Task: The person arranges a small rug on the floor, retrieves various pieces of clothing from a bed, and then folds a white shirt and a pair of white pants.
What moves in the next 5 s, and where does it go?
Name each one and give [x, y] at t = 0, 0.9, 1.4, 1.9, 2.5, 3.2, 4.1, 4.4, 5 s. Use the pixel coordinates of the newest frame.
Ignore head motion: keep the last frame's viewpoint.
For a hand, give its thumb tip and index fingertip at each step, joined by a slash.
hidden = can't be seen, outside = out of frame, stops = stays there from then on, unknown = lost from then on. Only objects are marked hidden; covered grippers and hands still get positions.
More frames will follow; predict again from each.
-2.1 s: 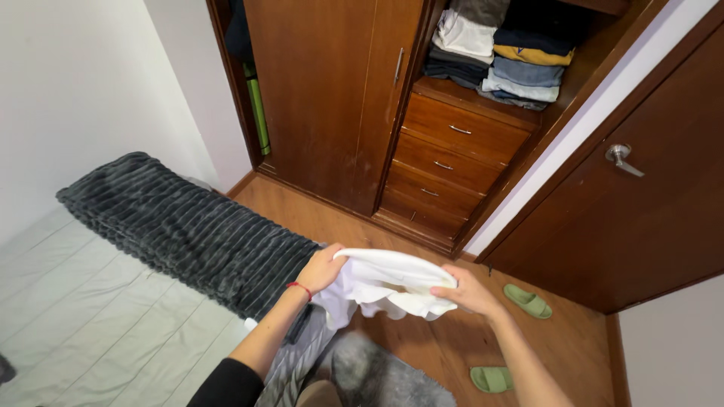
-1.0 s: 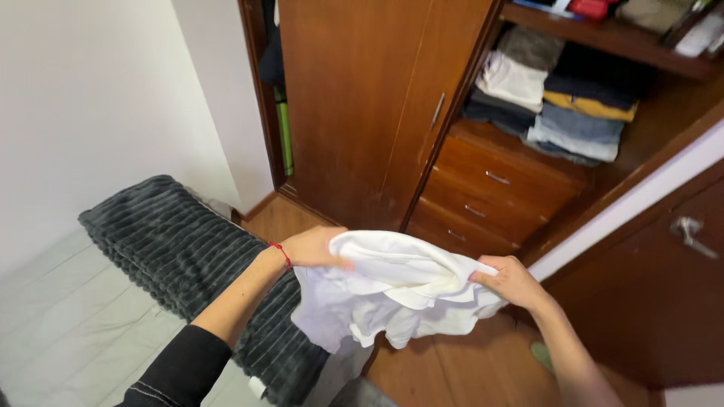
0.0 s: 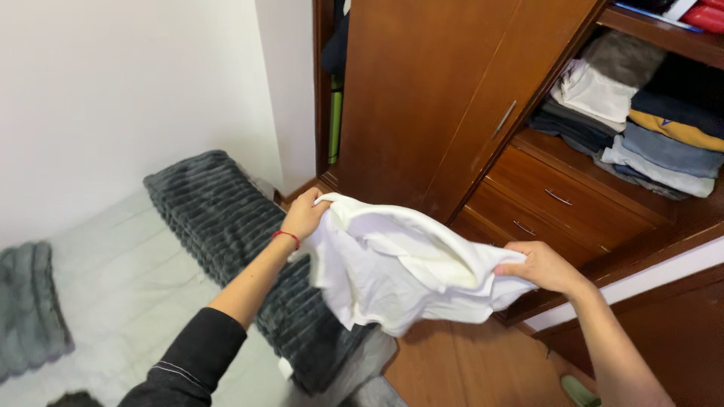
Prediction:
white ribbed collared shirt: [402, 271] [403, 214] [363, 255] [296, 260] [272, 290] stops
left hand: [332, 203]/[324, 202] [280, 135]/[262, 127] [279, 127]/[282, 127] [195, 189]/[198, 192] [318, 296]/[323, 300] [362, 290]/[366, 290] [343, 286]/[341, 282] [348, 321]/[339, 318] [308, 363]/[293, 366]
right hand: [500, 263]/[501, 262] [519, 193]/[520, 199] [479, 200]/[486, 204] [297, 333]/[304, 326] [365, 308]/[364, 306] [422, 286]/[412, 286] [380, 255]/[371, 260] [368, 281]/[358, 286] [365, 303]/[363, 309]

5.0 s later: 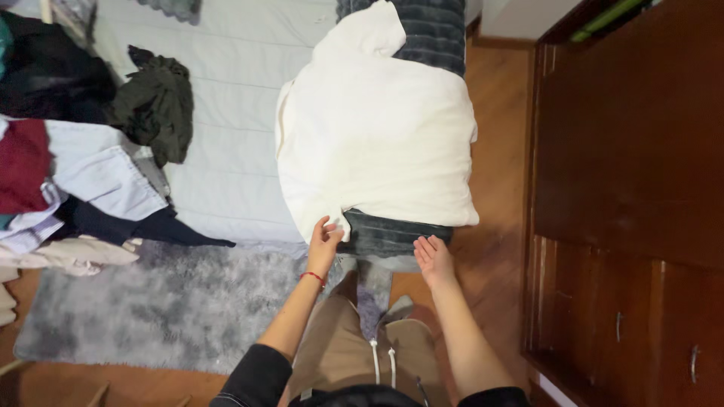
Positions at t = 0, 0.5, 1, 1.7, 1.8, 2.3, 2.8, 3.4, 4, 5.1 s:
white ribbed collared shirt: [379, 138] [379, 141] [383, 174] [384, 138] [380, 138] [379, 133] [383, 136] [395, 135] [396, 140] [394, 151]
left hand: [341, 232]/[329, 218] [299, 206]/[302, 210] [298, 257]/[299, 262] [331, 176]/[327, 169] [324, 174]/[324, 166] [314, 171]/[294, 150] [314, 164]/[300, 154] [380, 118]/[394, 101] [397, 99]/[400, 90] [342, 134]/[347, 127]
right hand: [435, 238]/[427, 237] [468, 216]/[461, 218] [470, 255]/[465, 263] [428, 193]/[426, 194] [386, 202]/[384, 206] [407, 190]/[413, 178] [476, 194]/[478, 186] [450, 129]/[450, 105] [451, 130]/[444, 111] [489, 160]/[489, 161]

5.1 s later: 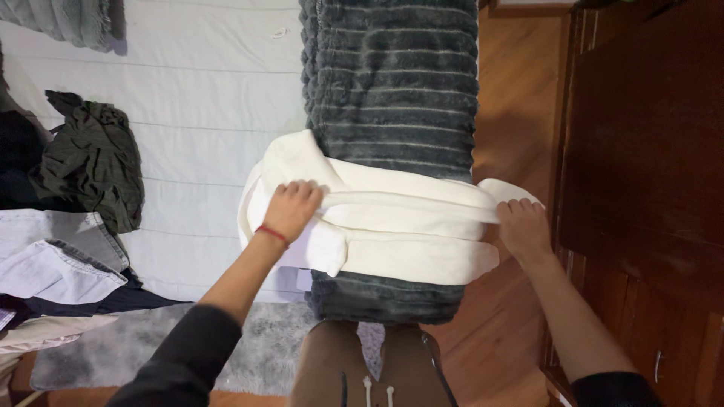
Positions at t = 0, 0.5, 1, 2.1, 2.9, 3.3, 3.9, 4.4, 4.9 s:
white ribbed collared shirt: [379, 220] [375, 229] [370, 232] [373, 231] [395, 223] [332, 222] [313, 215] stops
left hand: [312, 201]/[318, 190] [304, 272]/[321, 256] [334, 254]/[330, 233] [353, 246]/[336, 216] [387, 238]/[372, 208] [343, 231]/[347, 217] [309, 202]/[270, 184] [255, 189]/[263, 203] [240, 164]/[254, 184]
right hand: [505, 215]/[505, 216] [474, 260]/[475, 240] [481, 217]/[503, 205] [489, 229]/[475, 228] [493, 238]/[502, 222] [376, 252]/[387, 229] [319, 256]/[329, 218] [323, 253]/[335, 217] [334, 238]/[344, 206]

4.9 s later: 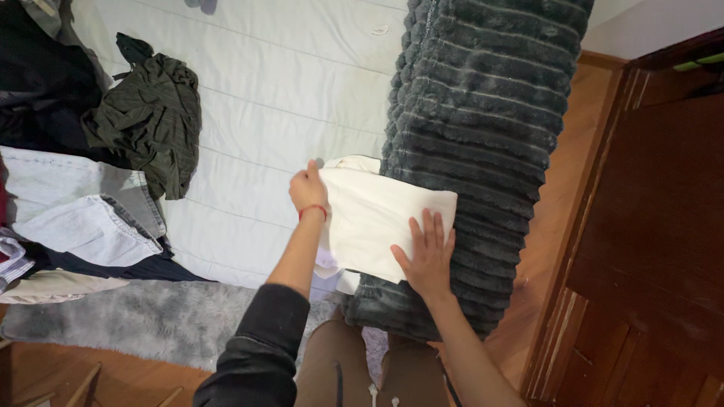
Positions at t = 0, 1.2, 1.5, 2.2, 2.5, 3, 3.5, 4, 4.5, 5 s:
white ribbed collared shirt: [382, 220] [378, 218] [332, 223] [537, 294] [636, 368] outside outside [672, 130] [577, 97] [564, 5]
left hand: [312, 157]/[318, 179] [362, 223]/[345, 209] [330, 221]/[348, 208] outside outside outside outside outside [614, 156]/[585, 144] [578, 40]/[552, 43]
right hand: [394, 251]/[414, 222] [415, 226]/[422, 214] [308, 337]/[299, 311] outside outside outside outside outside outside outside

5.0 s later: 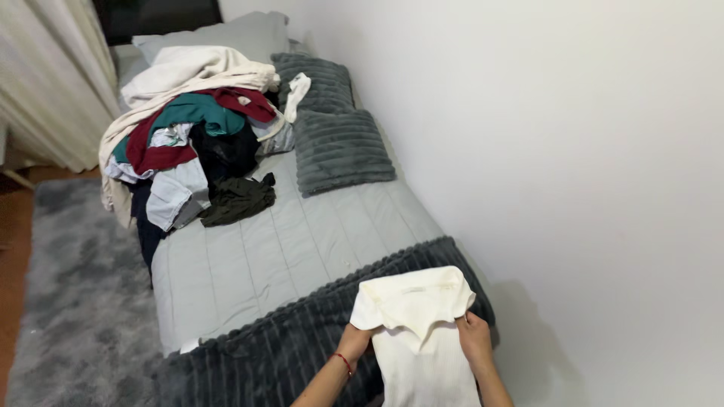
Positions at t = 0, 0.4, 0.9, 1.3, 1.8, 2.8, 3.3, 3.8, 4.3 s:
white ribbed collared shirt: [419, 333] [424, 297] [409, 266] stops
left hand: [378, 324]/[377, 321] [351, 309]/[347, 303] [219, 334]/[234, 324] outside outside outside outside outside/[19, 132] [43, 72]/[65, 77]
right hand: [457, 311]/[454, 316] [423, 293]/[436, 282] [272, 308]/[270, 296] outside outside outside outside [74, 137]/[80, 130] [107, 102]/[115, 99]

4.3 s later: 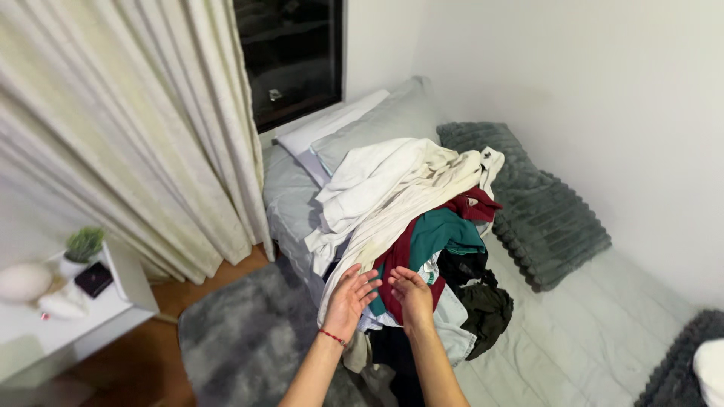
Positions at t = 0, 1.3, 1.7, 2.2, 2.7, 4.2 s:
off-white drawstring pants: [396, 217] [422, 192] [410, 182] [416, 182] [393, 250] outside
left hand: [352, 274]/[361, 266] [400, 214]/[392, 200] [407, 192]/[402, 178] [410, 232]/[419, 231] [428, 318]/[453, 308] outside
right hand: [401, 279]/[399, 269] [432, 205]/[439, 206] [392, 207]/[388, 210] [436, 237]/[429, 233] [415, 328]/[442, 313] outside

